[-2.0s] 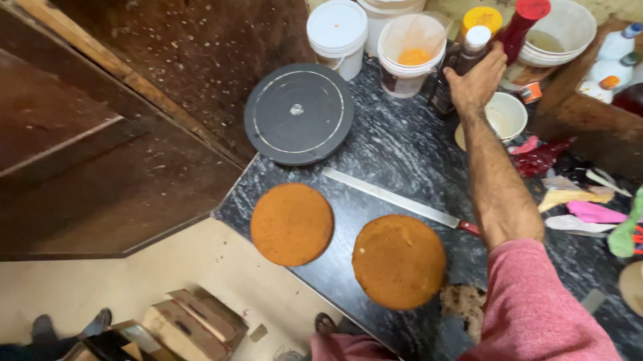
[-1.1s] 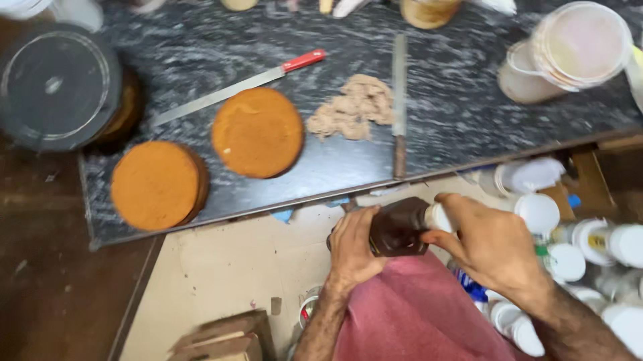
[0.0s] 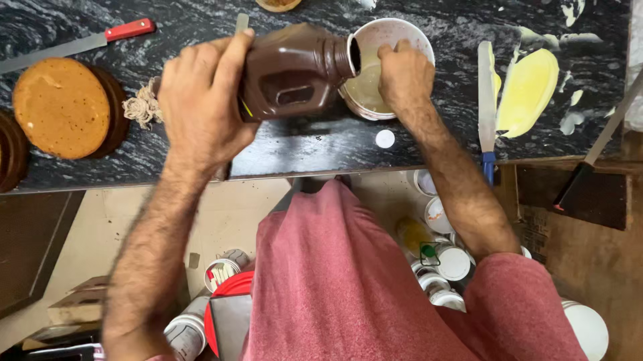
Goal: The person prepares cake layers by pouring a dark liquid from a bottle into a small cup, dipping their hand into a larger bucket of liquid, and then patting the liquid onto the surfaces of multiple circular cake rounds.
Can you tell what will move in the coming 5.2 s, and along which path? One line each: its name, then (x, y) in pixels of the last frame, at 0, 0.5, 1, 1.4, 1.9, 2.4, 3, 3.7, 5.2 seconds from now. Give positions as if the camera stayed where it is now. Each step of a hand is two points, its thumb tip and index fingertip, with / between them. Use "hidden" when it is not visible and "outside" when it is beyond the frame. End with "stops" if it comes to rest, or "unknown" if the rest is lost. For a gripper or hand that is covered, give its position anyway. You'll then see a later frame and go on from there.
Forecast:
brown syrup bottle: (266, 78) (279, 58) (302, 55) (308, 59) (309, 63) (306, 65) (306, 67) (305, 86) (244, 92)
small clear plastic cup: hidden (386, 74) (386, 89) (389, 88) (387, 93) (387, 94) (389, 94) (384, 92) (365, 92)
left hand: (252, 94)/(239, 35) (258, 67)/(293, 18) (279, 34)/(312, 30) (265, 36)/(303, 30) (257, 42)/(300, 31) (251, 49)/(300, 35) (266, 63)/(301, 34) (281, 117)/(304, 52) (265, 109)/(217, 74)
right hand: (393, 66)/(387, 46) (401, 77)/(402, 58) (400, 93)/(407, 78) (405, 90)/(407, 87) (404, 91)/(408, 100) (404, 93)/(410, 101) (408, 93)/(413, 100) (404, 95)/(407, 80) (368, 98)/(363, 90)

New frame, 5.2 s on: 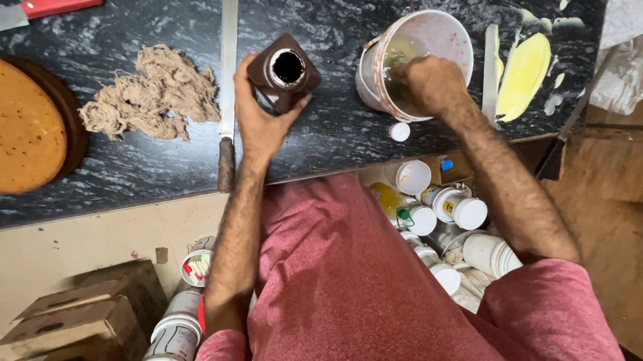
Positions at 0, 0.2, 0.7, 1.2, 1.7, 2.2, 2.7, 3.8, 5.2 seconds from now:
brown syrup bottle: (283, 78) (291, 75) (294, 72) (295, 74) (305, 75) stops
small clear plastic cup: (402, 74) (403, 70) (406, 60) hidden hidden hidden hidden hidden hidden
left hand: (306, 99)/(251, 55) (313, 98)/(254, 41) (319, 97)/(266, 52) (322, 97)/(271, 56) (328, 97)/(279, 59) stops
right hand: (405, 82)/(399, 73) (405, 75)/(392, 64) (413, 62)/(402, 45) (416, 64)/(408, 47) (423, 85)/(405, 66) (423, 59)/(415, 43) (421, 80)/(408, 62) (422, 63)/(414, 41) (424, 73)/(419, 55)

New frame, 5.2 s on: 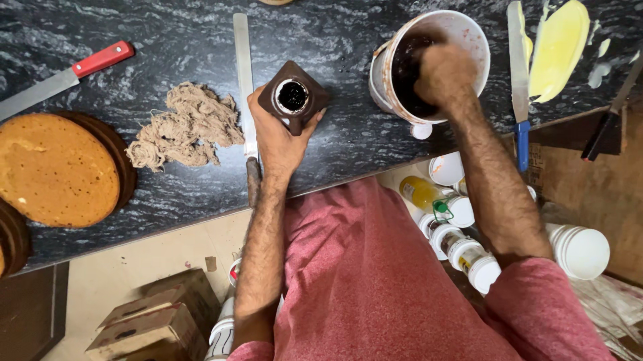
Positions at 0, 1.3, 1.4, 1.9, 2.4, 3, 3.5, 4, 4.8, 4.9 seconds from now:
brown syrup bottle: (293, 98) (291, 102) (291, 102) (303, 93) (363, 73) (429, 60) (415, 55) stops
small clear plastic cup: hidden hidden hidden (419, 75) (497, 66) (477, 73) (471, 75) stops
left hand: (321, 115)/(268, 85) (320, 117)/(267, 88) (320, 118)/(268, 88) (326, 109)/(275, 78) (345, 98)/(343, 34) (397, 64)/(447, 33) (375, 53)/(427, 24) (376, 49)/(431, 23) (376, 53)/(436, 20) (377, 53)/(437, 20)
right hand: (419, 78)/(413, 60) (416, 91)/(406, 69) (414, 81)/(405, 61) (439, 76)/(430, 58) (524, 68)/(534, 55) (495, 77)/(501, 61) (488, 76)/(487, 87) stops

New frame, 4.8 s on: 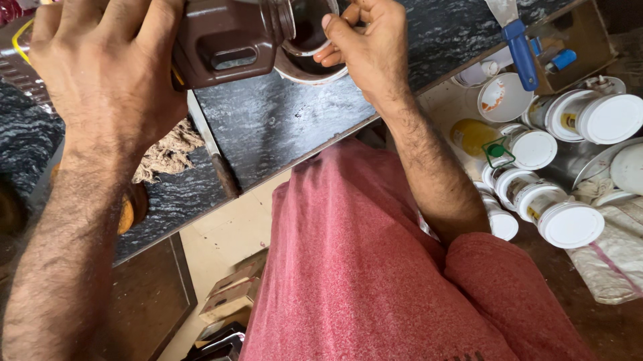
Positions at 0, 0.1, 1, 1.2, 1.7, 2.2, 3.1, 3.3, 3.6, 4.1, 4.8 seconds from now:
brown syrup bottle: (187, 44) (187, 43) (183, 49) (183, 49) (182, 50) (222, 58) (236, 58) (225, 61) (218, 61) (196, 78) (188, 75)
small clear plastic cup: (308, 25) (308, 25) (309, 28) (310, 29) (314, 25) (318, 24) (348, 4) outside (329, 6) (349, 14) outside
left hand: (147, 62)/(152, 10) (146, 62)/(151, 10) (155, 59)/(152, 17) (152, 61)/(151, 23) (152, 64)/(149, 17) (212, 92)/(185, 19) (258, 87)/(187, 48) (251, 81)/(178, 56) (247, 76)/(175, 63) (196, 85)/(141, 57) (194, 84)/(166, 77)
right hand: (328, 14)/(335, 31) (329, 15)/(333, 28) (331, 18)/(333, 25) (331, 17)/(333, 23) (334, 17)/(342, 29) (340, 21)/outside (378, 3)/outside outside (350, 11)/(346, 14) (349, 22)/(340, 6) (363, 40)/(343, 22)

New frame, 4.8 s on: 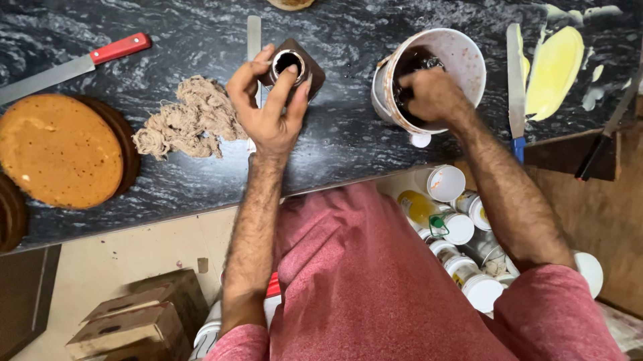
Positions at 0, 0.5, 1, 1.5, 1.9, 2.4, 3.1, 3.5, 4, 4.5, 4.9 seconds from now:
brown syrup bottle: (295, 74) (298, 90) (298, 90) (306, 107) (289, 98) (300, 112) (333, 110) (321, 83) (341, 79) (299, 90) outside
white bottle cap: (421, 139) (421, 139) (372, 116) (294, 79) (272, 76) (289, 78) (338, 90) (327, 75) (341, 80) (251, 78) hidden
left hand: (308, 84)/(296, 70) (388, 164)/(367, 167) (419, 178)/(434, 163) (318, 93)/(303, 63) (305, 93)/(287, 65) (298, 101)/(293, 70) (322, 68)/(293, 39) (364, 100)/(313, 60) (365, 99)/(337, 58) (292, 119)/(240, 62) outside
right hand: (412, 102)/(399, 83) (416, 72)/(415, 55) (440, 102)/(429, 86) (410, 117)/(394, 102) (401, 98)/(391, 83) (420, 88)/(415, 66) (438, 79)/(431, 59) (433, 76)/(426, 51) (442, 102)/(428, 84) (415, 94)/(409, 79) (415, 83)/(417, 70)

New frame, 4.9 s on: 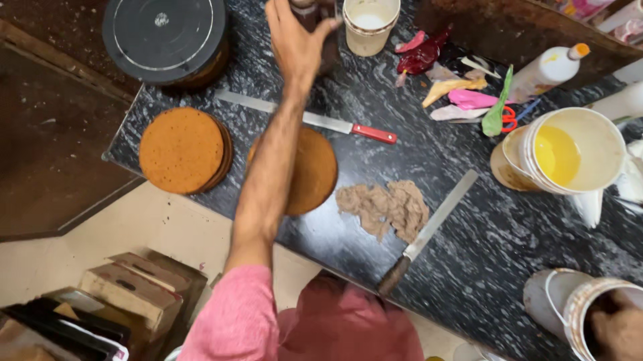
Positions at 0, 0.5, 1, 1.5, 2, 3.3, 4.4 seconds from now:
brown syrup bottle: (316, 25) (345, 49) hidden hidden hidden hidden hidden
beige cleaning rag: (385, 209) (385, 209) (385, 209) (438, 234) (417, 160) (561, 230) (511, 296)
long red-handled knife: (306, 117) (306, 117) (371, 119) (403, 115) stops
right hand: (576, 295)/(581, 284) (606, 334)/(614, 330) outside (633, 351)/(636, 327) (635, 293)/(629, 272) (617, 293)/(611, 278) (612, 300)/(607, 276)

